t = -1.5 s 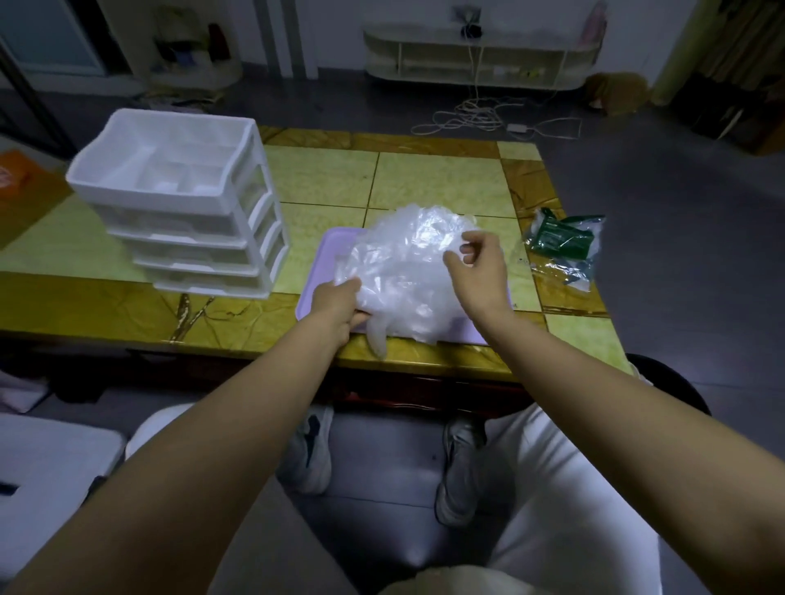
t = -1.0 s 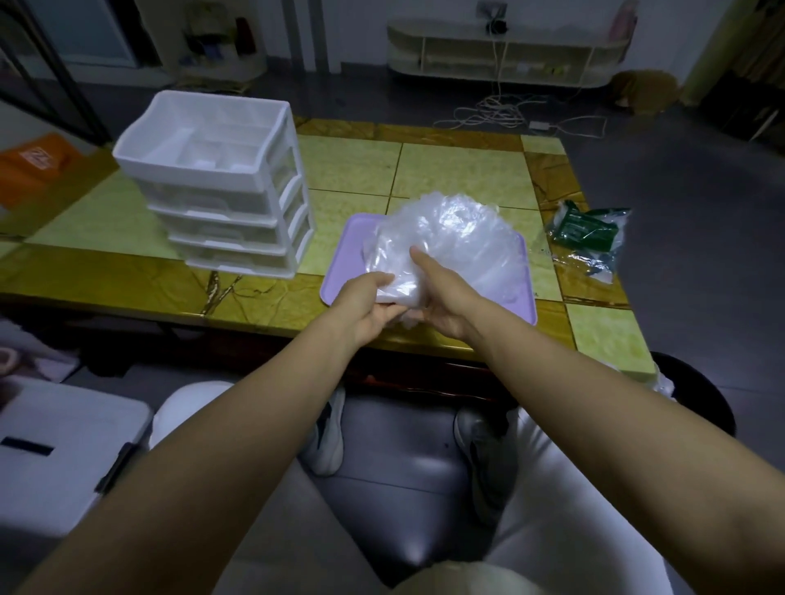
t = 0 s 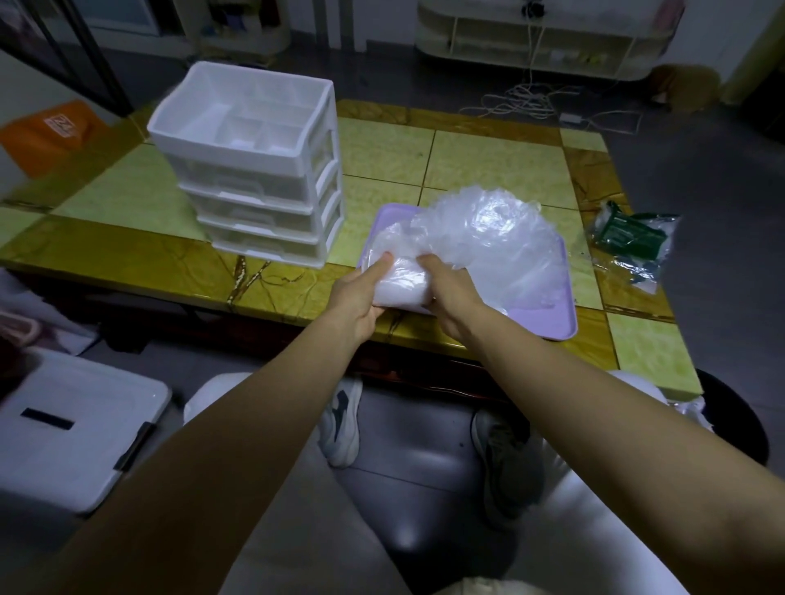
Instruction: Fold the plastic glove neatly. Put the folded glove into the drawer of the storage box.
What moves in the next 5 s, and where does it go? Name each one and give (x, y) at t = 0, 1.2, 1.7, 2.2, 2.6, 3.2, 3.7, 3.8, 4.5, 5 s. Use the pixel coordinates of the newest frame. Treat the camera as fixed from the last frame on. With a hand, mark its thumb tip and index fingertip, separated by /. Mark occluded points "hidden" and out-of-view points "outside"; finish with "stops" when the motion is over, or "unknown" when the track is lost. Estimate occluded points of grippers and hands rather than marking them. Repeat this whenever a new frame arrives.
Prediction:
clear plastic glove bundle: (401, 272) (298, 253) (324, 225) (333, 224) (354, 229) (324, 230) (327, 250) (328, 258) (334, 267) (286, 256)
clear plastic drawer: (264, 247) (252, 238) (283, 236) (296, 238) (310, 248) (300, 252) (310, 260) (307, 265) (301, 283) (306, 276)
white plastic storage box: (251, 163) (251, 149) (272, 149) (280, 148) (295, 158) (297, 154) (293, 153) stops
left hand: (396, 260)/(395, 265) (254, 252)/(251, 252) (268, 223)/(277, 228) (280, 227)/(295, 226) (298, 238)/(296, 246) (270, 213)/(272, 239) (268, 212)/(267, 235) (265, 217)/(261, 235) (256, 278)/(261, 291) (244, 252)/(255, 244)
right hand: (412, 251)/(411, 254) (295, 242)/(305, 231) (330, 217)/(334, 211) (338, 218)/(339, 211) (366, 224)/(364, 226) (327, 233)/(312, 227) (330, 254)/(315, 251) (330, 260)/(315, 259) (340, 252)/(349, 257) (294, 237)/(310, 248)

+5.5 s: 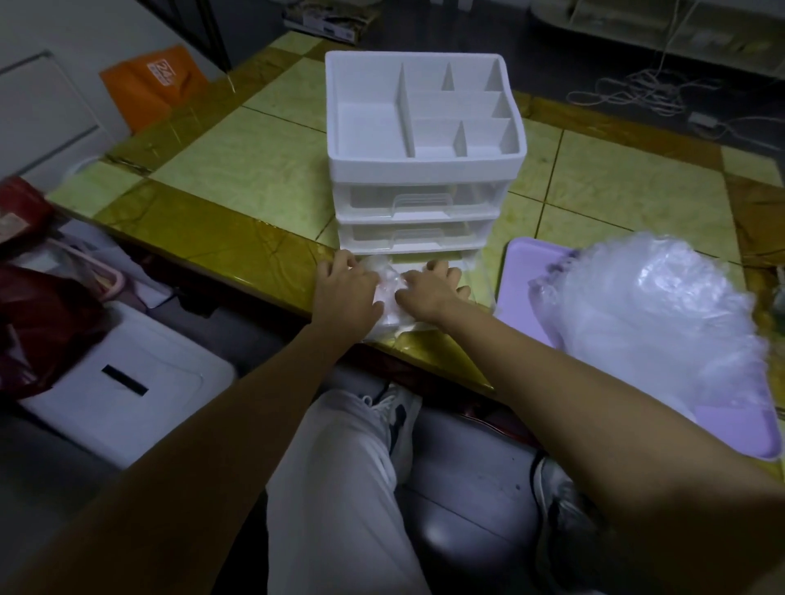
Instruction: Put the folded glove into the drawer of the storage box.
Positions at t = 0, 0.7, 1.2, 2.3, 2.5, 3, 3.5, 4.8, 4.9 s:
clear plastic glove bundle: (385, 294) (386, 295) (406, 294) (373, 288) stops
clear plastic glove bundle: hidden hidden hidden (636, 343) (648, 342) (661, 354) (645, 345) (596, 304) (597, 305)
left hand: (382, 295)/(374, 281) (374, 289)/(377, 279) (396, 286)/(394, 262) (608, 336)/(597, 344) (630, 326)/(608, 338) (643, 386)/(657, 348) (629, 354)/(601, 356) (604, 300)/(578, 291) (602, 298)/(573, 285)
right hand: (401, 290)/(405, 282) (405, 295)/(396, 299) (462, 283)/(453, 263) (645, 366)/(648, 377) (670, 355)/(699, 386) (660, 361)/(692, 377) (650, 372)/(649, 351) (698, 322)/(705, 320) (676, 336)/(662, 351)

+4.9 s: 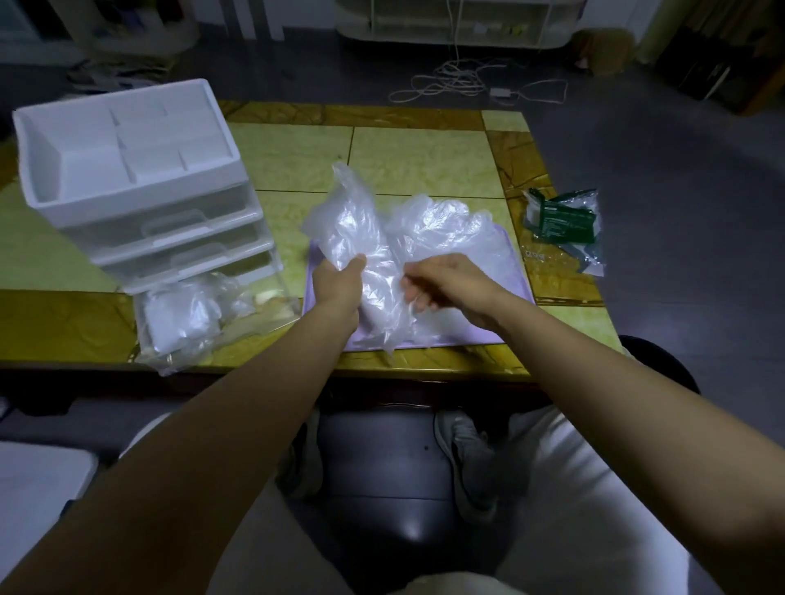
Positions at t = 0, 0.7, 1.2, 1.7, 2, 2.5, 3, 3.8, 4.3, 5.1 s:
clear plastic glove bundle: (368, 264) (369, 269) (361, 280) (328, 293) (351, 304) (317, 318) (266, 338) (228, 284) (225, 290) (229, 300)
left hand: (363, 256)/(348, 254) (367, 287)/(360, 286) (367, 280)/(363, 295) (330, 302)/(305, 311) (358, 306)/(336, 309) (323, 329)/(312, 326) (278, 326)/(254, 323) (188, 315)/(191, 288) (230, 310)/(219, 286) (249, 317)/(230, 282)
right hand: (406, 267)/(405, 282) (371, 285)/(373, 291) (371, 298)/(380, 295) (373, 295)/(385, 297) (361, 308)/(358, 313) (347, 308)/(373, 272) (258, 365)/(271, 322) (232, 291)/(261, 266) (234, 283)/(251, 290) (246, 293)/(239, 280)

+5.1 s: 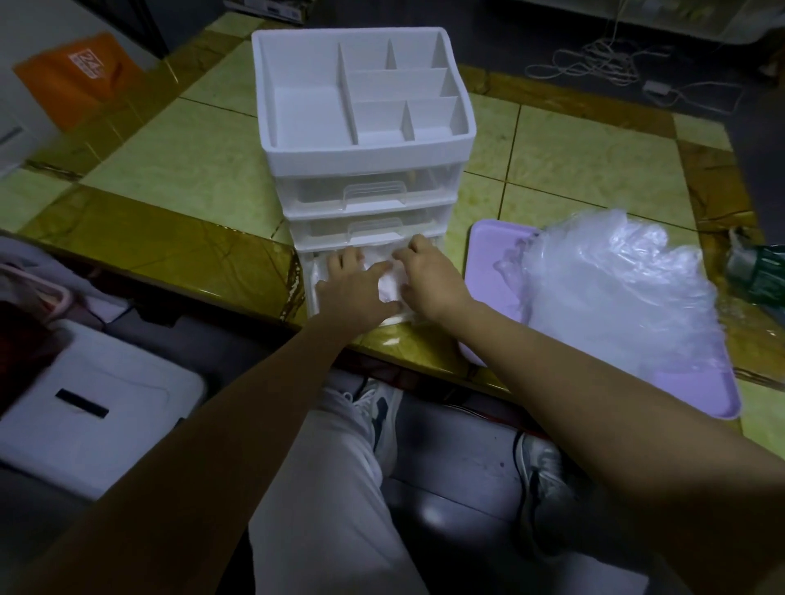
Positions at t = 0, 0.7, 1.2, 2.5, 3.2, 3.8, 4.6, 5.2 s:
clear plastic glove bundle: hidden hidden hidden (610, 313) (618, 326) (583, 306) (525, 285) (526, 297)
left hand: (407, 305)/(390, 260) (392, 294)/(376, 247) (538, 331)/(548, 321) (590, 317)/(576, 290) (605, 333)/(580, 336) (611, 302)/(584, 321) (538, 306)/(523, 300) (531, 306)/(495, 327)
right hand: (409, 278)/(402, 261) (413, 284)/(411, 274) (586, 335)/(583, 311) (636, 330)/(635, 327) (625, 347)/(629, 343) (604, 325)/(594, 330) (540, 332)/(522, 337) (541, 316)/(530, 305)

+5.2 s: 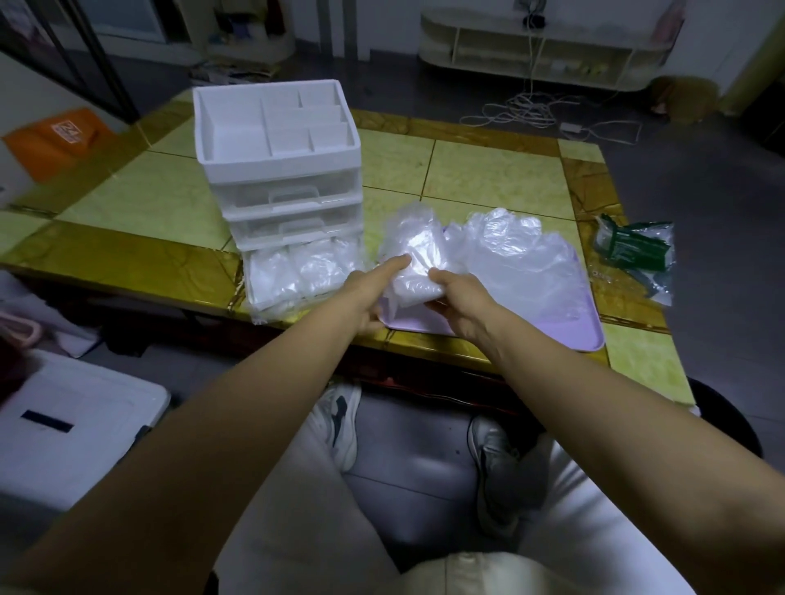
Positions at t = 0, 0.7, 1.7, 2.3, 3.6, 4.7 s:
clear plastic glove bundle: (323, 267) (323, 267) (321, 263) (305, 265) (303, 273) (303, 278)
clear plastic glove bundle: (412, 260) (390, 274) (368, 261) (356, 266) (344, 280) (334, 284)
left hand: (410, 261)/(393, 287) (378, 289)/(367, 292) (317, 267)/(326, 255) (341, 273)/(338, 238) (329, 269)/(324, 246) (300, 277)/(283, 268)
right hand: (427, 275)/(422, 270) (386, 299)/(376, 247) (353, 247)/(367, 243) (339, 242)/(357, 239) (337, 264)/(344, 256) (345, 269)/(343, 255)

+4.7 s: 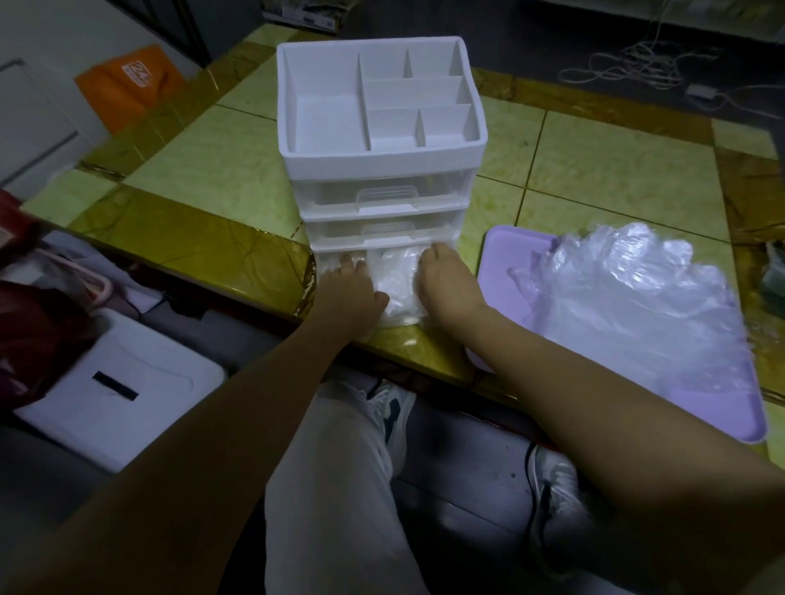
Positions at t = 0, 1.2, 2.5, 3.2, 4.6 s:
clear plastic glove bundle: (374, 277) (385, 265) (385, 265) hidden hidden
clear plastic glove bundle: (405, 282) (424, 258) (424, 258) hidden hidden
clear plastic drawer: (384, 294) (389, 293) (387, 258) (384, 258) (380, 251)
left hand: (378, 290)/(357, 271) (374, 332)/(316, 243) (364, 255)/(308, 218) (352, 250)/(299, 260) (358, 245)/(319, 221)
right hand: (430, 284)/(429, 265) (424, 326)/(456, 230) (418, 257)/(459, 211) (414, 259)/(410, 245) (396, 232)/(388, 239)

